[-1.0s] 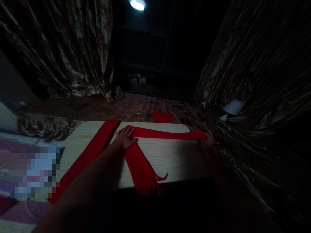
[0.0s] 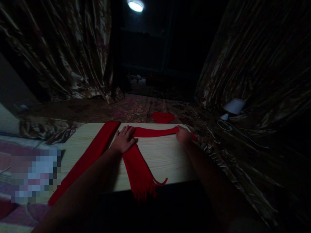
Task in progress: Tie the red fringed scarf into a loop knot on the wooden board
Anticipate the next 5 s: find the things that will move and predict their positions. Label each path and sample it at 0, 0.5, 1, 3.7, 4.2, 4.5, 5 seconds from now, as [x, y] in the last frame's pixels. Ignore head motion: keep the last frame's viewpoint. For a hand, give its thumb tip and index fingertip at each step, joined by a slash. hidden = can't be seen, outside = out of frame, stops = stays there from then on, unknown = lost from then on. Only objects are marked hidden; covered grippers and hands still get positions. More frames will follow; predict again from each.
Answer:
red fringed scarf: [143, 133] [143, 131] [144, 130] [167, 132] [155, 149] [149, 155] [149, 156]
left hand: [136, 138]/[132, 127] [134, 138]/[131, 133] [133, 138]/[129, 133] [178, 173]/[187, 175] [150, 151]/[156, 146] [145, 155]/[150, 148] [144, 155]/[148, 152]
right hand: [179, 132]/[179, 125] [177, 133]/[176, 128] [185, 135]/[183, 131] unknown

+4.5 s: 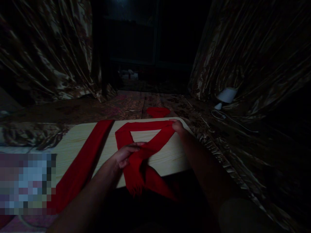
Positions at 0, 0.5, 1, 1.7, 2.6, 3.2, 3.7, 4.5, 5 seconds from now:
red fringed scarf: [146, 150] [146, 150] [142, 158] [140, 159] [143, 157] [142, 145] [144, 149] [141, 145] [141, 143]
left hand: [141, 150]/[146, 143] [140, 150]/[144, 147] [132, 156]/[134, 153] [130, 171]/[132, 168] [136, 164]/[133, 164] [131, 148]/[129, 148] [128, 141]/[123, 142] [122, 128]/[118, 124] [121, 127]/[117, 125]
right hand: [173, 125]/[169, 120] [164, 127]/[161, 126] [152, 156]/[145, 153] [141, 183]/[142, 179] [144, 180]/[141, 183] [152, 161]/[148, 155] [162, 155]/[163, 156] [153, 150]/[150, 143] [152, 150]/[147, 145]

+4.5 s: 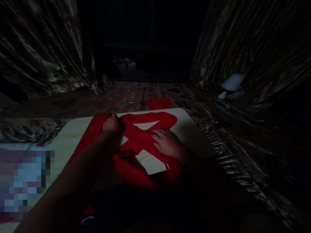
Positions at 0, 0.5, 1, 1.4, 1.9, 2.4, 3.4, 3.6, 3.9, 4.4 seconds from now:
left hand: [120, 122]/[117, 118] [120, 120]/[115, 119] [127, 121]/[125, 114] [122, 118]/[121, 115] [120, 119]/[119, 115] [122, 120]/[121, 118] [124, 117]/[121, 121] [122, 118]/[119, 119] [121, 119]/[117, 117] [129, 122]/[128, 115]
right hand: [154, 144]/[151, 137] [153, 144]/[148, 139] [171, 116]/[171, 110] [168, 113]/[168, 112] [170, 109]/[169, 106] [169, 112]/[170, 111] [170, 112]/[165, 107] [170, 114]/[164, 109] [171, 115]/[165, 111] [168, 118]/[165, 114]

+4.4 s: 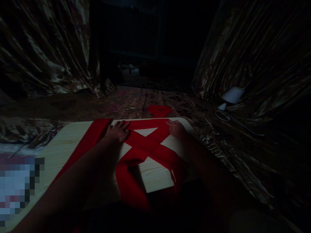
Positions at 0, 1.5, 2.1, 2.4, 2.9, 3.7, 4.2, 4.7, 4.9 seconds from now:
left hand: [129, 130]/[129, 122] [138, 144]/[144, 141] [140, 147]/[145, 144] [143, 148]/[145, 143] [143, 153]/[146, 144] [140, 160]/[137, 159] [140, 162]/[138, 162] [143, 150]/[141, 148] [143, 150]/[140, 147]
right hand: [170, 127]/[166, 123] [147, 154]/[140, 148] [153, 157]/[148, 155] [156, 160]/[150, 154] [156, 162]/[158, 159] [153, 163]/[152, 158] [150, 169]/[152, 158] [152, 169]/[153, 167] [149, 174]/[149, 169]

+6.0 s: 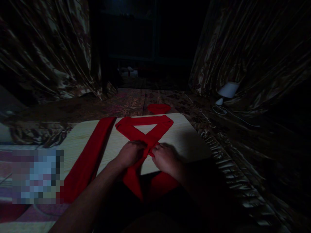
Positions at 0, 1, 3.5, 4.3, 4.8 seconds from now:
left hand: [141, 151]/[148, 148] [149, 147]/[151, 145] unknown
right hand: [153, 156]/[153, 154] [153, 146]/[153, 148] [161, 155]/[162, 152] [160, 154]/[159, 148] [170, 146]/[167, 144]

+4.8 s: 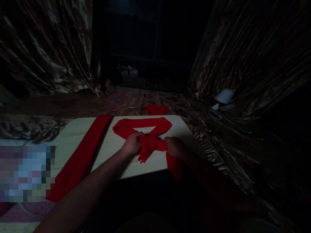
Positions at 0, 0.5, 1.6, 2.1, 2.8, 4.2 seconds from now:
left hand: [145, 141]/[146, 141] [147, 138]/[147, 137] [148, 146]/[148, 147] [143, 152]/[145, 153] [152, 145]/[151, 136] [149, 144]/[150, 134]
right hand: [167, 147]/[164, 145] [164, 134]/[163, 136] [159, 147]/[157, 137] [161, 164]/[154, 160] [159, 130]/[162, 123] [175, 148]/[174, 147]

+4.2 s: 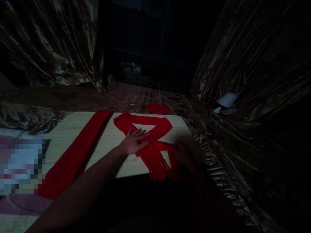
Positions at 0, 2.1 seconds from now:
left hand: [148, 143]/[150, 133] [153, 146]/[156, 138]
right hand: [174, 150]/[174, 148] [169, 132]/[166, 126]

